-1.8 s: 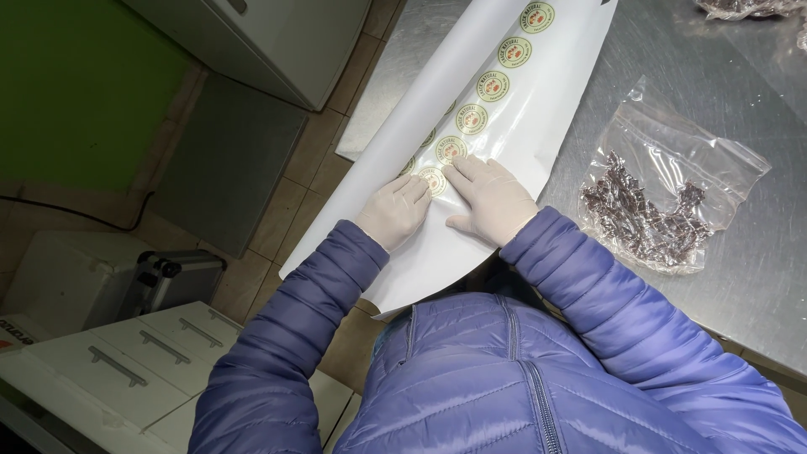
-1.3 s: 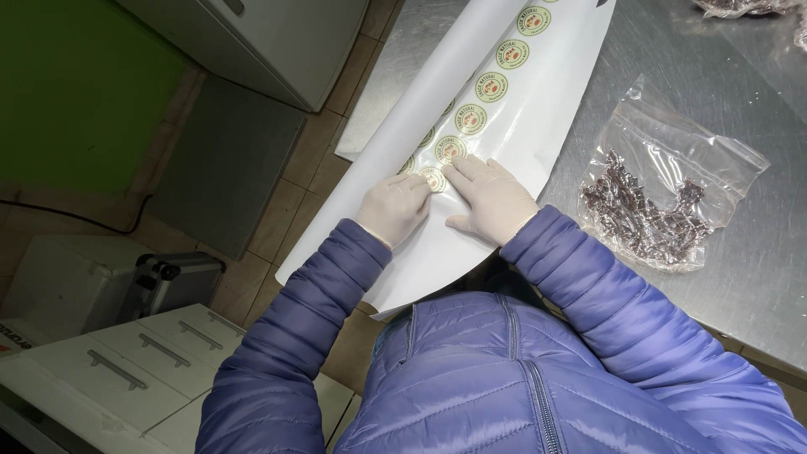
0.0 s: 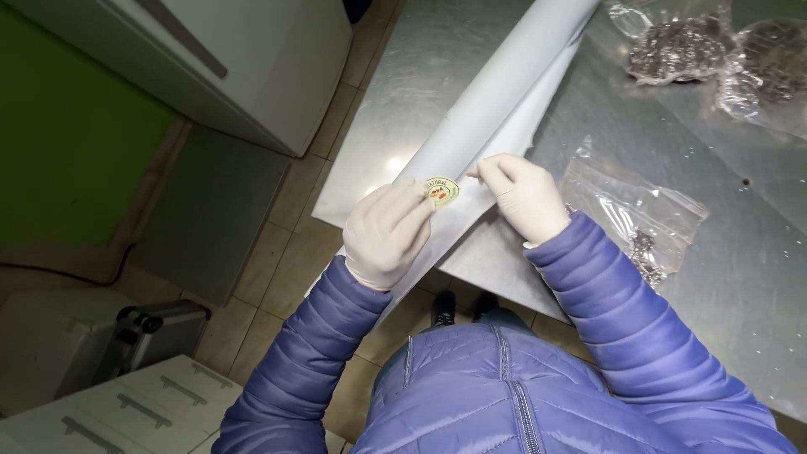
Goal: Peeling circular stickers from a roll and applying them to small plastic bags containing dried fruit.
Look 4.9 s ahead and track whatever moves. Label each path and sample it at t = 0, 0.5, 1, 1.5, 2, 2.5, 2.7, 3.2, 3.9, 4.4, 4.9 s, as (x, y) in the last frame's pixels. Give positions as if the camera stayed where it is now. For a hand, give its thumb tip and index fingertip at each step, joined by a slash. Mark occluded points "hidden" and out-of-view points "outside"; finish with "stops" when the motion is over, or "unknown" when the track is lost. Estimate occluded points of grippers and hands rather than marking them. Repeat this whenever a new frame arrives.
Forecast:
white roll of sticker sheet: (479, 132) (535, 140) stops
clear bag of dried fruit: (637, 221) (637, 221) (642, 248) (653, 257) (651, 261) (694, 237) (691, 236) (697, 230) stops
round green sticker: (440, 193) (647, 195) (805, 257) (688, 202) (710, 201) (661, 234) (652, 236) stops
left hand: (427, 212)/(428, 196) (561, 238)/(584, 225) (604, 330)/(630, 288) (625, 275)/(628, 235) (613, 271)/(630, 242) (628, 277)/(634, 191) (625, 280)/(628, 193) (625, 278)/(629, 192) (627, 278)/(630, 190) (627, 278)/(629, 191) (625, 274)/(638, 198)
right hand: (484, 168)/(476, 172) (657, 196)/(638, 198) outside (708, 204)/(690, 198) (728, 207)/(716, 203) (674, 237)/(655, 239) (662, 234)/(645, 238) (654, 234)/(637, 237) stops

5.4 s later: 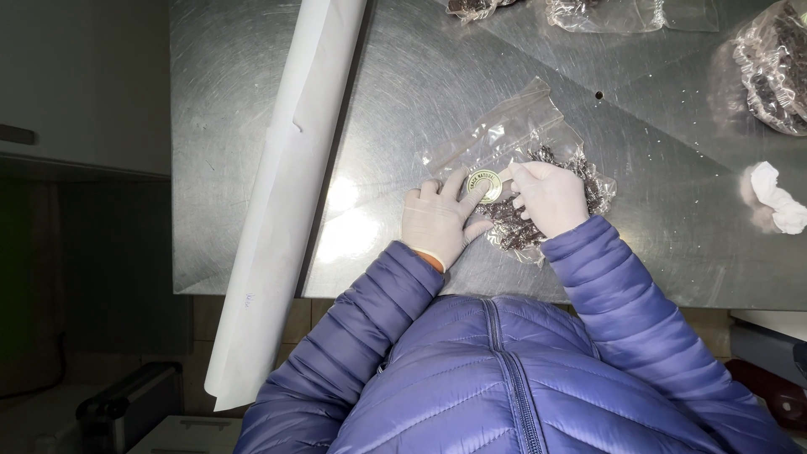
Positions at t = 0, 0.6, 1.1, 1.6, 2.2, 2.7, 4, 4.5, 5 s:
clear bag of dried fruit: (526, 168) (526, 168) (526, 168) (526, 168) (526, 168) (526, 168) outside (797, 25) (797, 25)
clear bag of dried fruit: (622, 14) (622, 14) (622, 14) (622, 14) (622, 14) (622, 14) (622, 14) (622, 14) outside
round green sticker: (484, 187) (482, 189) (482, 189) (482, 189) (482, 189) (482, 189) outside outside outside
left hand: (489, 228)/(485, 182) (483, 219)/(477, 172) (480, 225)/(476, 176) (481, 225)/(490, 193) (465, 235)/(450, 180) (458, 227)/(459, 188) (449, 213)/(438, 176) (452, 183)/(445, 157) (463, 187)/(437, 136)
right hand: (512, 170)/(503, 177) (563, 156)/(550, 138) (478, 229)/(488, 185) (473, 240)/(494, 177) (465, 240)/(488, 174) (452, 252)/(472, 167) outside outside outside

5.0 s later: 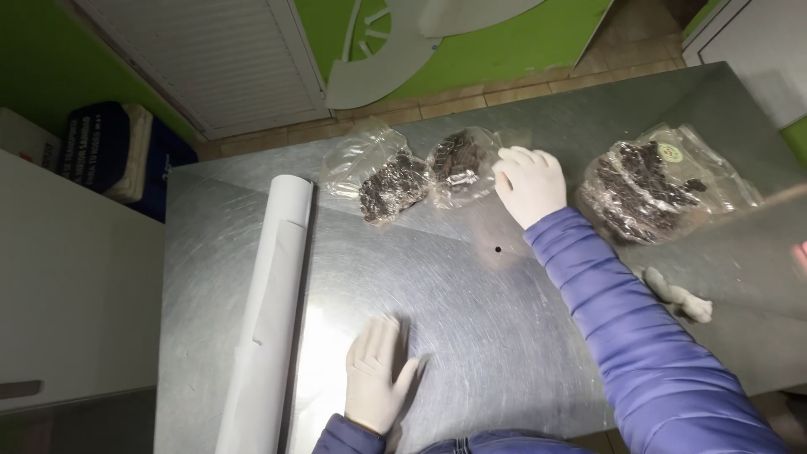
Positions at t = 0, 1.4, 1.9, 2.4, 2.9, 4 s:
white roll of sticker sheet: (265, 328) (265, 328) (265, 328) (310, 338) (300, 319) (307, 342)
clear bag of dried fruit: (477, 164) (462, 335) (481, 341) (433, 371) stops
left hand: (422, 361)/(395, 321) (403, 389)/(421, 394) (349, 437)/(352, 424) outside outside/(222, 447) outside
right hand: (499, 172)/(501, 172) (502, 322)/(489, 318) (514, 322)/(531, 306) outside outside outside

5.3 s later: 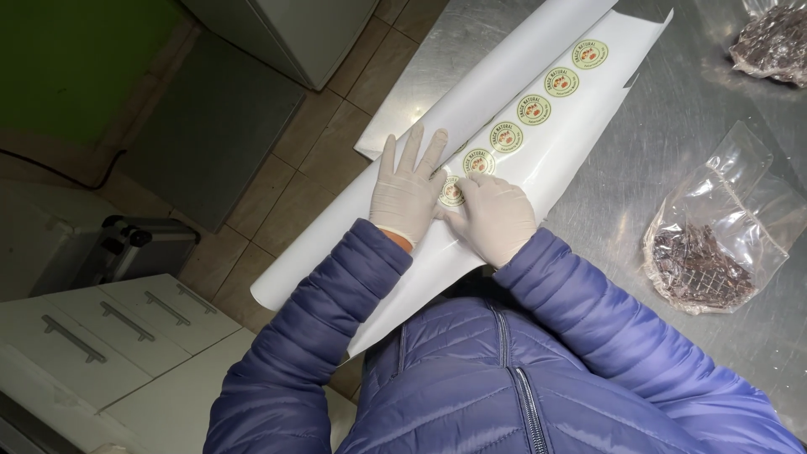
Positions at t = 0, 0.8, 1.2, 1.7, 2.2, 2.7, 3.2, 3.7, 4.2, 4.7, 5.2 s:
white roll of sticker sheet: (467, 151) (472, 153) (470, 154) (472, 152) (472, 153) (473, 153) (474, 153) (477, 155) (478, 156) (480, 157) (502, 142)
round green sticker: (453, 192) (453, 192) (453, 192) (453, 192) (461, 193) (462, 192) (465, 191) (469, 193) (471, 193) (476, 192) (568, 174)
left hand: (443, 211)/(436, 177) (444, 209)/(441, 171) (441, 205)/(441, 174) (442, 202)/(442, 173) (445, 208)/(442, 171) (448, 200)/(443, 170) (443, 191)/(445, 169) (448, 207)/(444, 176) (449, 212)/(445, 175) (448, 206)/(446, 175) (448, 221)/(465, 156)
right hand: (440, 213)/(465, 186) (444, 214)/(457, 201) (448, 212)/(458, 196) (447, 214)/(455, 196) (453, 213)/(452, 209) (453, 214)/(461, 214) (449, 213)/(459, 217) (465, 204)/(469, 206) (449, 215)/(460, 206) (458, 204)/(465, 203) (543, 170)/(539, 169)

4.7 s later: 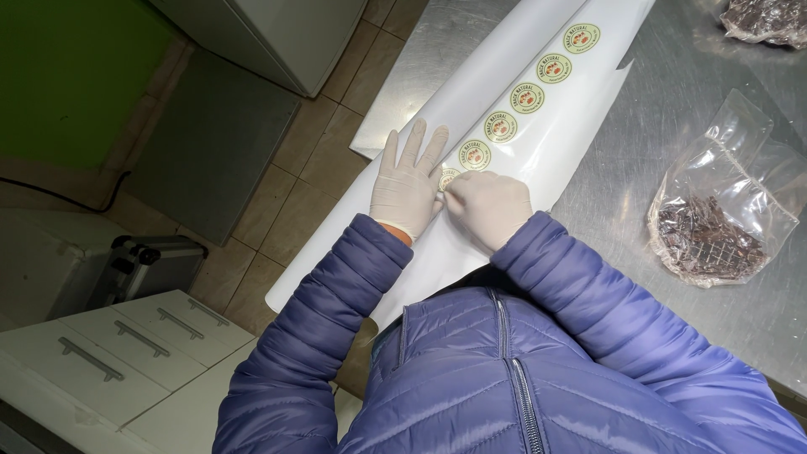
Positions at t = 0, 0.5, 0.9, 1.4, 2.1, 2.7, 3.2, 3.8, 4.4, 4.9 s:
white roll of sticker sheet: (463, 146) (478, 129) (502, 129) (558, 116) (599, 136) stops
clear bag of dried fruit: (720, 202) (720, 202) (720, 202) (720, 202) (720, 202) (720, 202) (720, 202) (756, 242) (763, 246) (781, 240)
round green sticker: (449, 180) (511, 152) (711, 194) outside outside outside outside outside outside (786, 236)
left hand: (439, 199)/(434, 169) (439, 214)/(450, 147) (461, 124)/(490, 107) (519, 130)/(530, 79) outside outside outside (730, 350)/(761, 301) (714, 290)/(729, 247) (705, 293)/(712, 247)
right hand: (447, 196)/(454, 195) (527, 153)/(524, 154) (734, 212)/(719, 207) outside outside outside outside outside outside outside

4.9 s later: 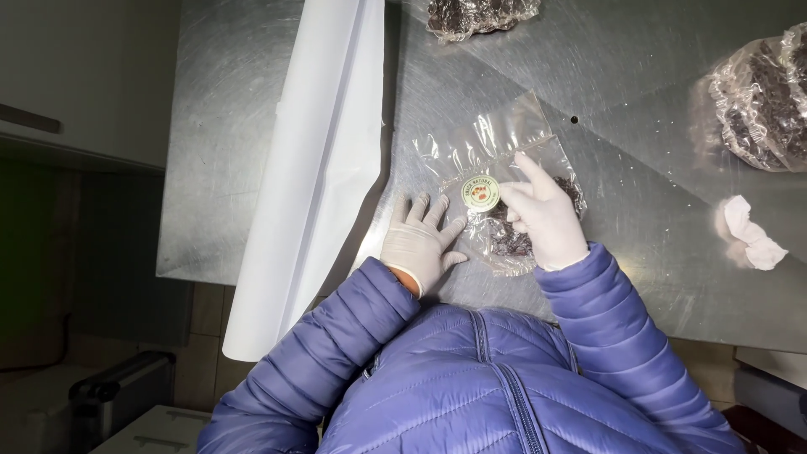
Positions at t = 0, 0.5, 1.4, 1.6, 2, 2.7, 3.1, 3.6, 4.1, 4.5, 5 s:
round green sticker: (480, 193) (458, 198) stops
left hand: (466, 258)/(462, 214) (461, 271)/(467, 217) (461, 274)/(467, 216) (463, 273)/(468, 212) (458, 271)/(465, 216) (452, 276)/(475, 226) (448, 275)/(469, 228) (450, 278)/(461, 205) (447, 287)/(469, 215) (444, 284)/(466, 214) (441, 275)/(466, 210)
right hand: (509, 187)/(517, 155) (484, 197)/(507, 167) (485, 206)/(504, 177) (484, 206)/(503, 176) (503, 196)/(515, 171) (454, 249)/(465, 197) (459, 231)/(494, 191) (446, 252)/(470, 192) (442, 246)/(456, 188) (451, 240)/(484, 184) (445, 235)/(474, 183)

